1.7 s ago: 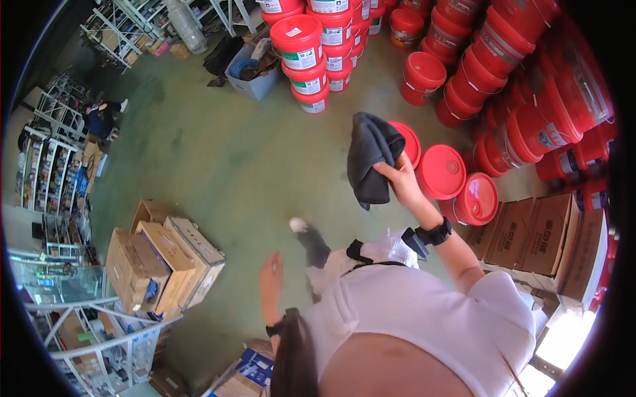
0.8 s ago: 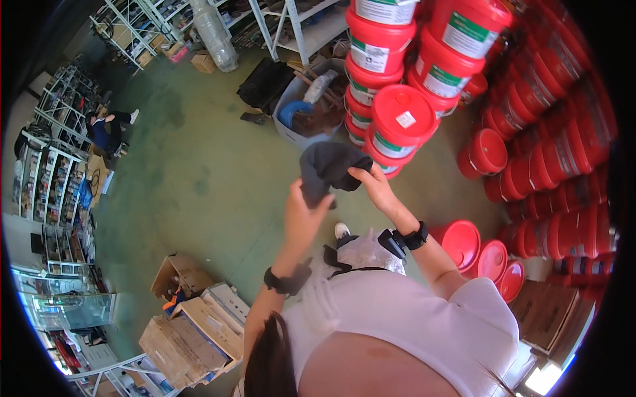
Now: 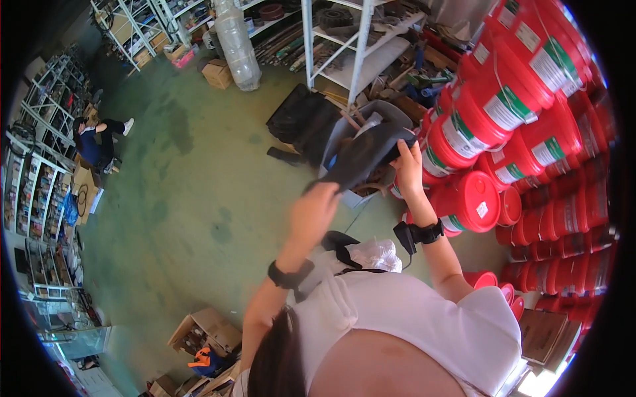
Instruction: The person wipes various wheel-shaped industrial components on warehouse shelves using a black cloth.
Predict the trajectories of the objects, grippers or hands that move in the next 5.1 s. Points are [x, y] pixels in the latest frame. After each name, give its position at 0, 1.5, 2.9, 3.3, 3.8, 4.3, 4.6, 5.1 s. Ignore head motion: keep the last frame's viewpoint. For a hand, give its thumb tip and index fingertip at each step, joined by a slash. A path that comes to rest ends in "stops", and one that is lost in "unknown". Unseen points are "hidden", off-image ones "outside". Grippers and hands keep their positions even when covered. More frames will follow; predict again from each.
black cloth: [366, 157] [232, 95] [178, 73] [171, 63] [154, 56] [171, 33] [174, 32] [164, 7]
left hand: [339, 200]/[336, 188] [224, 106]/[228, 102] [171, 81]/[170, 81] [166, 70]/[164, 68] [151, 64]/[147, 60] [168, 42]/[166, 38] [170, 39]/[169, 35] [160, 12]/[157, 10]
right hand: [398, 143]/[393, 135] [223, 106]/[237, 85] [176, 73]/[182, 68] [169, 66]/[174, 61] [152, 56]/[156, 52] [167, 35]/[172, 30] [171, 34]/[176, 29] [163, 9]/[168, 3]

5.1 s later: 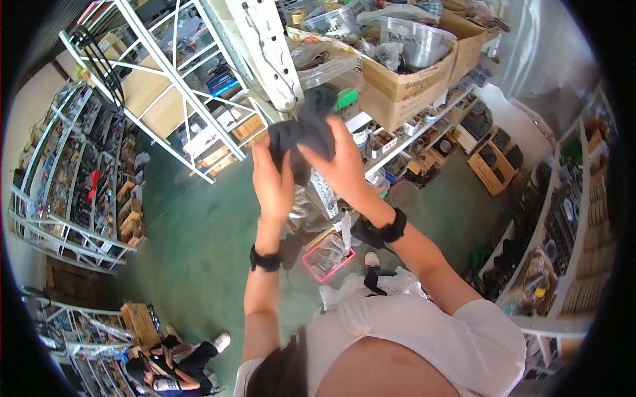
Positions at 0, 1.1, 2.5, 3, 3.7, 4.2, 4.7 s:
black cloth: [303, 134] [318, 167] [303, 169] [326, 198] [322, 179] [335, 196] [308, 182]
left hand: [287, 153]/[273, 138] [300, 189]/[292, 180] [288, 190]/[286, 175] [316, 210]/[311, 198] [324, 204]/[315, 193] [330, 213]/[326, 205] [303, 202]/[299, 192]
right hand: [303, 150]/[324, 120] [318, 184]/[333, 155] [301, 188]/[311, 160] [326, 202]/[335, 184] [323, 188]/[331, 166] [336, 195]/[341, 178] [308, 179]/[316, 165]

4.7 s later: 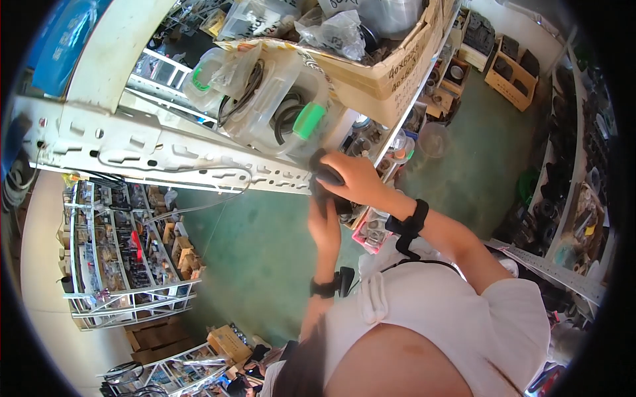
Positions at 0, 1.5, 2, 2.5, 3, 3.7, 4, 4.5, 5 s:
black cloth: [325, 182] [367, 176] [387, 178] [369, 197] [385, 186] [355, 142] [364, 136] [346, 172] [386, 102]
left hand: [329, 201]/[320, 192] [338, 212]/[337, 197] [348, 212]/[339, 205] [346, 178]/[341, 174] [373, 199]/[364, 174] [353, 154]/[353, 148] [358, 160]/[354, 149] [336, 197]/[338, 187] [370, 124]/[372, 109]
right hand: [323, 182]/[325, 165] [384, 181]/[382, 156] [409, 176]/[407, 142] [380, 205]/[378, 169] [396, 185]/[384, 167] [351, 140]/[358, 126] [357, 131]/[363, 120] [342, 181]/[345, 167] [384, 107]/[397, 83]

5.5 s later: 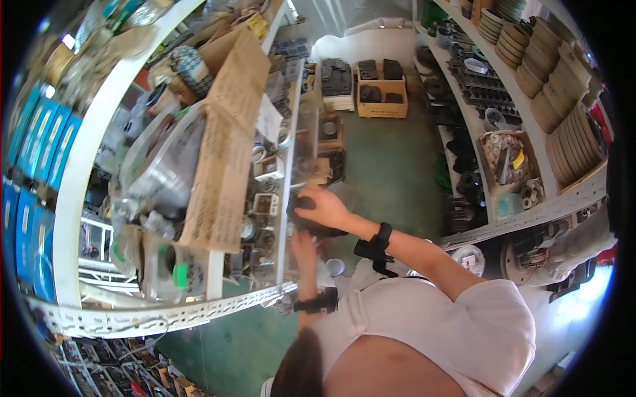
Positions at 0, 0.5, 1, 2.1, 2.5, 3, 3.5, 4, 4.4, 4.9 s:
black cloth: [306, 212] [369, 151] [395, 86] [472, 52] [482, 47] [483, 68] [475, 63] [467, 51] [467, 51] [497, 96]
left hand: [303, 229]/[305, 225] [360, 170]/[352, 149] [385, 88]/[384, 80] [464, 54]/[474, 47] [471, 53]/[484, 42] [483, 53]/[488, 43] [459, 65]/[470, 58] [451, 62]/[461, 50] [450, 63]/[460, 50] [475, 105]/[490, 94]
right hand: [299, 212]/[302, 199] [368, 149]/[372, 138] [393, 83]/[399, 72] [465, 53]/[483, 54] [478, 48]/[492, 52] [480, 69]/[493, 75] [471, 62]/[486, 63] [458, 47]/[472, 47] [457, 48]/[470, 47] [489, 96]/[504, 95]

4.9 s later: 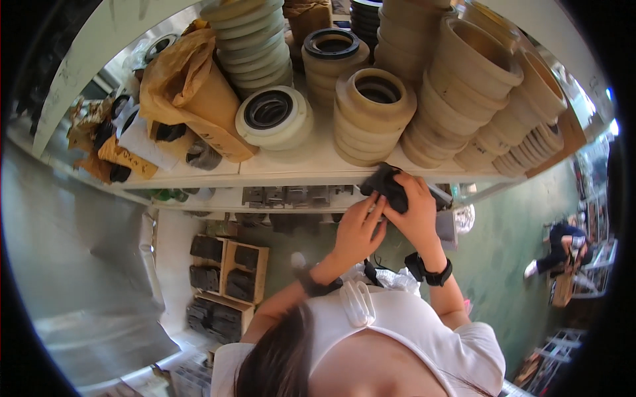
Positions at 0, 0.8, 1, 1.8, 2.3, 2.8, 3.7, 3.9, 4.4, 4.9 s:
black cloth: [386, 187] [326, 185] [345, 187] [242, 186] [338, 187] [248, 190] [417, 189] [357, 183] [448, 187] [438, 192]
left hand: [382, 224]/[382, 198] [352, 222]/[320, 196] [366, 221]/[339, 196] [273, 216]/[245, 202] [347, 237]/[335, 203] [277, 229]/[264, 207] [412, 234]/[407, 205] [370, 233]/[356, 203] [438, 227]/[440, 196] [425, 203]/[427, 185]
right hand: [386, 203]/[396, 178] [333, 200]/[329, 173] [350, 201]/[352, 174] [251, 204]/[243, 180] [345, 205]/[338, 181] [265, 207]/[249, 193] [423, 211]/[423, 193] [370, 211]/[363, 191] [451, 206]/[454, 187] [438, 204]/[446, 186]

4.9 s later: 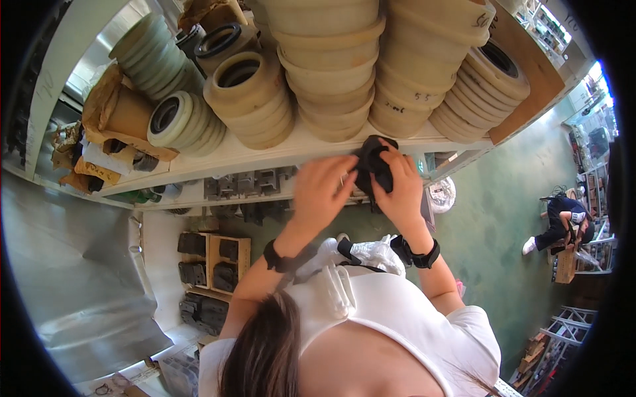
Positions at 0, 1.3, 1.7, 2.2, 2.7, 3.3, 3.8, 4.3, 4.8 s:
black cloth: [375, 165] [364, 160] [358, 149] [304, 155] [330, 148] [327, 171] [348, 156] [285, 158] [332, 155]
tall stack of tan wheels: [330, 65] [329, 52] [330, 47] stops
left hand: [354, 179]/[350, 159] [332, 127]/[321, 108] [333, 155]/[326, 148] [328, 195]/[306, 176] [349, 204]/[337, 188] [277, 146]/[224, 117] [273, 137]/[224, 109] [276, 201]/[258, 182] [342, 193]/[324, 171]
right hand: [378, 179]/[383, 157] [374, 165]/[383, 145] [363, 141]/[376, 121] [306, 175]/[307, 147] [333, 167]/[333, 137] [331, 175]/[331, 146] [346, 156]/[353, 134] [281, 182]/[284, 147] [334, 180]/[338, 151]

